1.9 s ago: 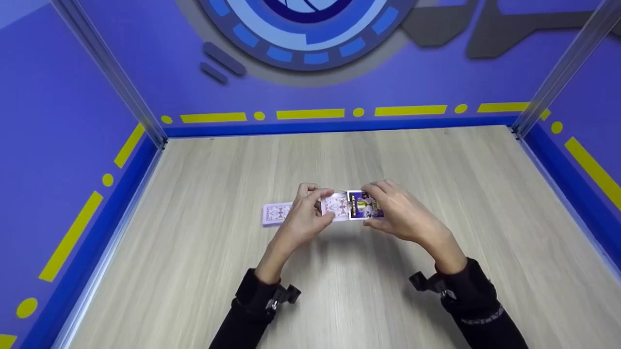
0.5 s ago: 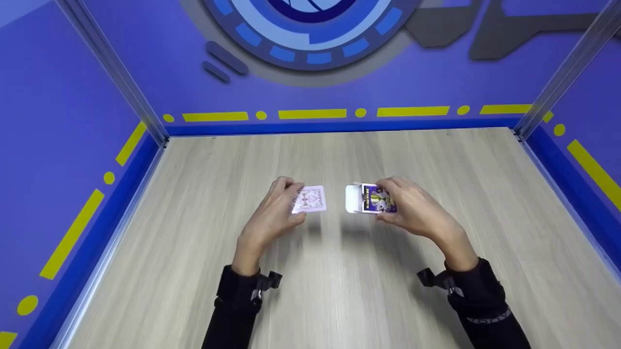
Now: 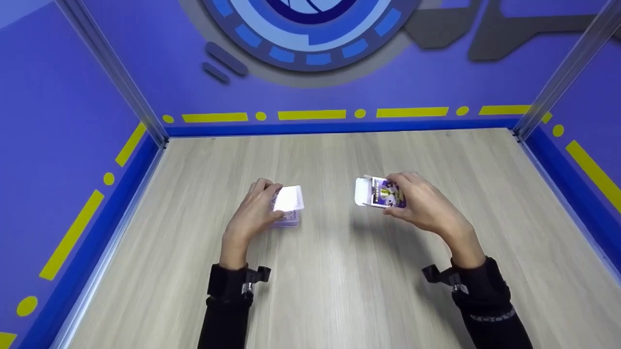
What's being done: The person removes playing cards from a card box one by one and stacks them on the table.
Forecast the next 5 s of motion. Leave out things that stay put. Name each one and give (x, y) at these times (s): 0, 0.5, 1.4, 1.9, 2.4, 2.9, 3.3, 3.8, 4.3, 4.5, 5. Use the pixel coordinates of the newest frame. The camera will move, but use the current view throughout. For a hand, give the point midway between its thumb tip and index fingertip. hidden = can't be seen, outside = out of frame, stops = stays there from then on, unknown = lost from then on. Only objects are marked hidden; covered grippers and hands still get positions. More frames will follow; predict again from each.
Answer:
purple card box: (384, 192) (384, 192) (383, 193) (382, 194) (379, 196) (376, 199) (367, 206) (363, 208) (371, 202) stops
pink-backed playing card: (286, 199) (281, 208) (283, 212) stops
left hand: (287, 203) (280, 211) (282, 215) (285, 216) (286, 201) (333, 200) (346, 208) (344, 205) (335, 203) (343, 209) (336, 208)

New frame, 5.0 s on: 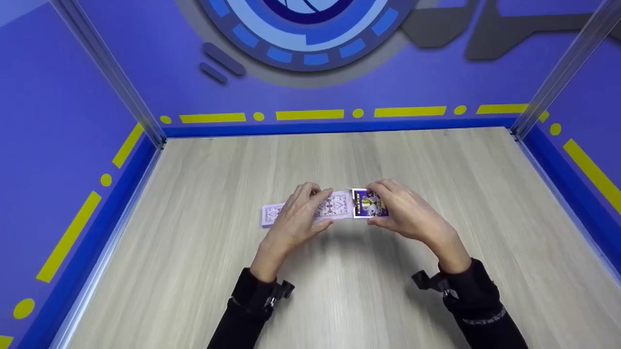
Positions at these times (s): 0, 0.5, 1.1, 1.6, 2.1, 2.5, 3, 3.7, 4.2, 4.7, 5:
purple card box: (370, 204) (380, 194) (383, 192) (383, 193) (382, 193) (382, 193) (382, 193) (374, 198) (364, 207) (364, 207) (370, 204)
pink-backed playing card: (331, 205) (299, 193) (281, 196) (280, 207) (281, 211) stops
left hand: (335, 208) (300, 197) (284, 200) (283, 210) (283, 214) (284, 215) (286, 215) (326, 198) (342, 207) (341, 204) (332, 200)
right hand: (371, 209) (383, 201) stops

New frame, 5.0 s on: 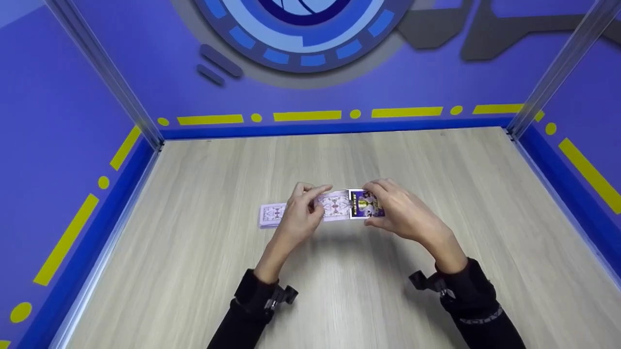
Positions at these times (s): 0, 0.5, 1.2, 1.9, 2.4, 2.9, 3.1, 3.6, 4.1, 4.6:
purple card box: (367, 204) (367, 204) (375, 198) (382, 193) (380, 194) stops
pink-backed playing card: (333, 205) (333, 205) (302, 190) (277, 196) (278, 207) (278, 211) (279, 212) (279, 213) (278, 213) (273, 217)
left hand: (329, 200) (339, 212) (308, 196) (283, 197) (282, 210) (281, 215) (283, 215) (284, 216) (283, 215) (315, 195)
right hand: (367, 210) (368, 210) (379, 204) (386, 199) (385, 201) (385, 201) stops

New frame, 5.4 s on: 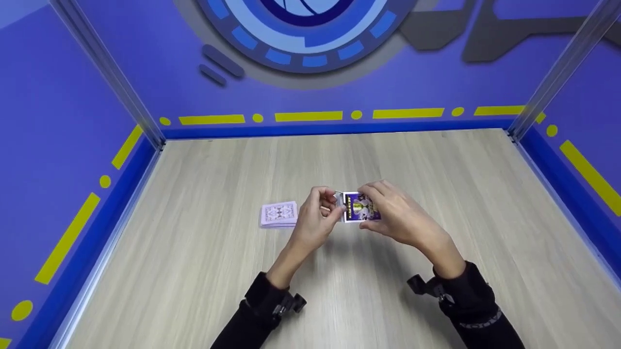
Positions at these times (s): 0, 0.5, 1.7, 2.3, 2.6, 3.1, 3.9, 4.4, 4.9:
purple card box: (362, 207) (365, 205) (369, 203) (384, 190) stops
pink-backed playing card: hidden (337, 206) (330, 204) (297, 194) (284, 198) (281, 206) (281, 210) stops
left hand: (342, 205) (337, 201) (332, 209) (298, 199) (287, 200) (282, 209) (283, 214) stops
right hand: (362, 213) (366, 211) (369, 210) (388, 198) (391, 197) (389, 198) stops

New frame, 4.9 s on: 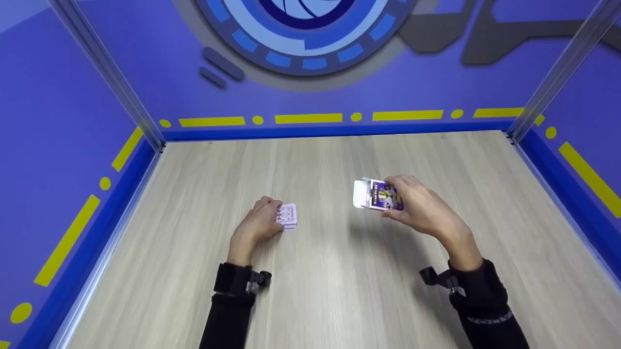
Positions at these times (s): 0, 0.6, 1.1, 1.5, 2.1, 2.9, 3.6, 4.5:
purple card box: (382, 195) (381, 195) (367, 203) (363, 208) (366, 208) (367, 206) (376, 198) (379, 195)
pink-backed playing card: hidden hidden hidden hidden (338, 208) (333, 206) (310, 195) (280, 207)
left hand: (285, 218) (294, 197) (343, 208) (344, 208) (338, 204) (340, 211) (312, 200) (282, 210)
right hand: (387, 202) (385, 203) (371, 210) (364, 214) (365, 213) (368, 212) (380, 204) (384, 202)

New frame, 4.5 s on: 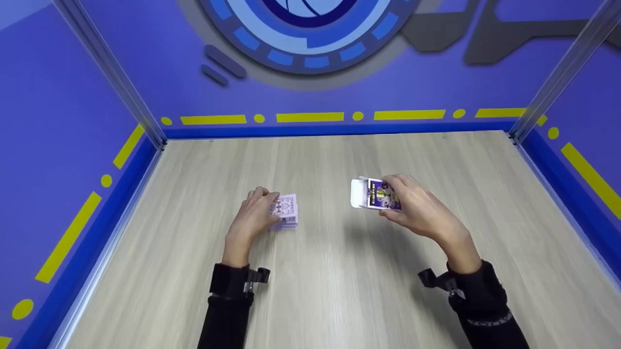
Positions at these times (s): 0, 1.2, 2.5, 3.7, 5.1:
purple card box: (380, 194) (379, 196) (369, 198) (365, 203) (377, 191)
pink-backed playing card: hidden hidden hidden (334, 204) (297, 187)
left hand: (283, 209) (284, 216) (343, 204) (332, 199) (298, 191)
right hand: (385, 201) (383, 203) (372, 204) (365, 209) (381, 199)

